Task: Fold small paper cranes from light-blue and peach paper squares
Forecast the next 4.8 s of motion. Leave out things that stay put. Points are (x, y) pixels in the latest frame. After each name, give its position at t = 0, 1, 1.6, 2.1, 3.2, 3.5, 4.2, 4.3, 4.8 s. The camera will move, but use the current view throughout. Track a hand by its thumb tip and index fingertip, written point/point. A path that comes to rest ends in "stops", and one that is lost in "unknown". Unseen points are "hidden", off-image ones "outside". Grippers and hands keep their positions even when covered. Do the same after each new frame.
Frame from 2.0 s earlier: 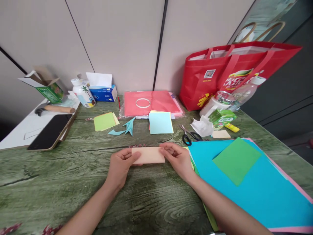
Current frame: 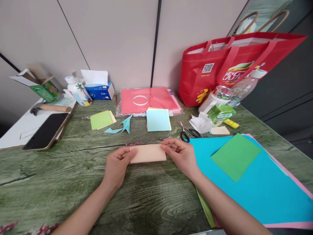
peach paper square: (148, 153) (148, 158) (148, 160) (149, 160) (148, 163) (147, 162) (150, 161) stops
left hand: (138, 151)/(138, 148) (137, 153)/(138, 155) (136, 157)/(141, 154) (137, 162)/(142, 166) (147, 165)/(152, 168) (148, 167)/(153, 166) (145, 166)/(153, 163) (145, 166)/(153, 164) (149, 166)/(150, 166)
right hand: (162, 146)/(162, 146) (158, 151)/(159, 153) (161, 155)/(159, 155) (160, 155)/(158, 156) (151, 164)/(150, 167) (150, 167)/(149, 169) (161, 167)/(160, 172) (163, 167)/(163, 172) (156, 169)/(154, 170)

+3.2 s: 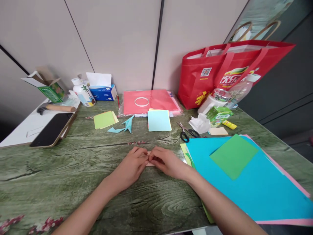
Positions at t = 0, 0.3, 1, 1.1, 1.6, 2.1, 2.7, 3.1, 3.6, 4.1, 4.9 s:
peach paper square: (150, 160) (149, 159) (151, 159) (152, 158) (151, 158) (149, 160) (149, 159) (149, 162) (151, 158) (151, 156) (146, 152)
left hand: (149, 161)/(153, 166) (149, 164)/(154, 164) (146, 163)/(154, 161) (147, 163)/(154, 162) (150, 163)/(151, 163) (144, 167)/(150, 159) (136, 169)/(142, 148) (140, 164)/(139, 158) (151, 170)/(149, 163) (151, 158)/(148, 162) (149, 156)/(153, 161)
right hand: (152, 161)/(151, 164) (151, 164)/(150, 166) (161, 165)/(161, 169) (164, 165)/(164, 170) (157, 166)/(155, 167) (159, 167)/(156, 169) (158, 168)/(156, 169) (156, 161)/(153, 150) (161, 153)/(160, 155) (164, 144)/(161, 137) (160, 148)/(157, 143)

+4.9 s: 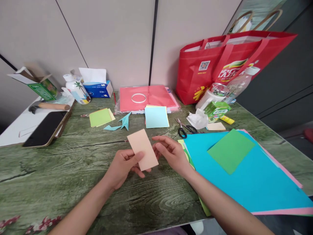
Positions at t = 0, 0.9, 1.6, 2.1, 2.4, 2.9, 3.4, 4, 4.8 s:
peach paper square: (143, 149) (139, 151) (129, 142) (128, 141) (132, 141) (134, 152) (133, 152) (126, 142) (122, 141)
black-handled scissors: (183, 128) (183, 128) (180, 128) (184, 118) (159, 148) (158, 152) (158, 150) (155, 155) (151, 164)
left hand: (146, 153)/(150, 159) (134, 146)/(137, 153) (135, 145)/(137, 151) (137, 147)/(138, 150) (138, 148)/(140, 151) (132, 141)/(136, 141) (131, 142)/(135, 142) (141, 151)/(143, 154) (139, 151)/(140, 155)
right hand: (156, 145)/(153, 140) (152, 158)/(149, 148) (185, 133)/(184, 129) (180, 125)/(184, 114) (150, 156)/(153, 144) (149, 160)/(152, 151) (148, 161)/(152, 151) (148, 166)/(147, 155) (147, 178)/(144, 165)

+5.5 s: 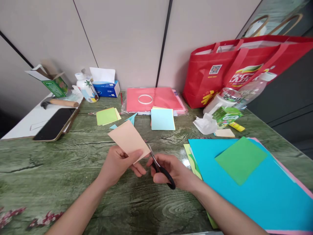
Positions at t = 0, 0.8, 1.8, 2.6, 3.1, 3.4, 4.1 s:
peach paper square: (129, 141) (129, 141) (130, 140) (135, 145) stops
left hand: (144, 153)/(145, 159) (145, 153)/(146, 157) (144, 152)/(147, 158) (148, 156)/(150, 164) (143, 151)/(148, 155) stops

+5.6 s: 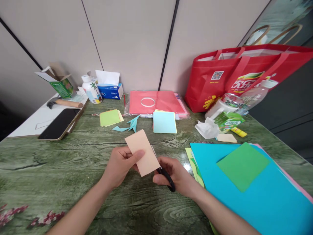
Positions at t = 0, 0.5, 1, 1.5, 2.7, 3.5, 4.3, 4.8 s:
black-handled scissors: (160, 170) (161, 170) (161, 171) (162, 174) (163, 175) (164, 174) (189, 136) (194, 140)
left hand: (146, 152)/(147, 155) (146, 153)/(147, 157) (147, 154)/(149, 157) (148, 156)/(151, 159) (148, 156)/(151, 160) (149, 156)/(151, 161) (148, 153)/(149, 155) (152, 158)/(150, 156)
right hand: (152, 181)/(157, 174) (151, 181)/(155, 175) (152, 182)/(153, 172) (151, 186)/(154, 173) (150, 183)/(156, 174) (147, 178)/(154, 176) (189, 139)/(193, 132) (180, 137)/(176, 138)

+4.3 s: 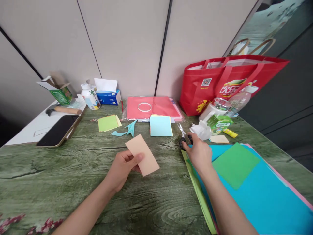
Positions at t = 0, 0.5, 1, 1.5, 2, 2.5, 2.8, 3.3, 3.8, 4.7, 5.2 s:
peach paper square: (142, 155) (144, 157) (150, 155) (150, 163) (149, 165) (148, 166) (149, 163) (148, 164) (147, 159) (148, 154) (150, 160)
left hand: (145, 155)/(147, 157) (150, 160)/(148, 158) (147, 156)/(143, 145) (156, 166)/(155, 152) (157, 170)/(148, 146) (149, 160)/(149, 146) (152, 160)/(148, 144) (153, 162)/(154, 147) (147, 161)/(149, 151) (142, 157)/(147, 154) (151, 162)/(151, 152)
right hand: (185, 142)/(188, 134) (176, 139)/(173, 141) (157, 155)/(159, 151) (146, 175)/(145, 164) (142, 202)/(141, 155) (151, 167)/(147, 153) (151, 170)/(146, 155) (149, 174)/(146, 156) (154, 161)/(151, 159) (155, 162)/(155, 160) (157, 157)/(158, 149)

